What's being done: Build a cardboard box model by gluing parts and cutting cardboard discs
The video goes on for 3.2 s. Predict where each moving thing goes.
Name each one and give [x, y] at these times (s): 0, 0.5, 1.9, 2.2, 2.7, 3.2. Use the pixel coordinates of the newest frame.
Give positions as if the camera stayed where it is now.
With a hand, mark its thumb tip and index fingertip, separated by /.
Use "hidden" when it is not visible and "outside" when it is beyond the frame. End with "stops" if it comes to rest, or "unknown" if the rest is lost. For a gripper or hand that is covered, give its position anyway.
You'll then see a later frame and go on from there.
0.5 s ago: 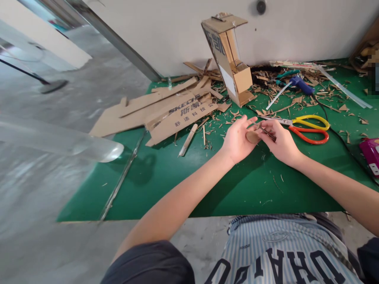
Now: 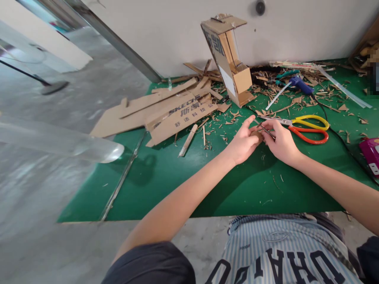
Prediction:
small round cardboard disc: [256, 136] [249, 123] [253, 123] stops
left hand: [260, 140]/[256, 115] [253, 123]/[255, 118] [255, 127]/[260, 122] stops
right hand: [263, 133]/[261, 128] [265, 134]/[262, 131] [266, 137]/[262, 136] [266, 137]/[261, 136] [264, 137]/[264, 137] [263, 135]/[265, 135]

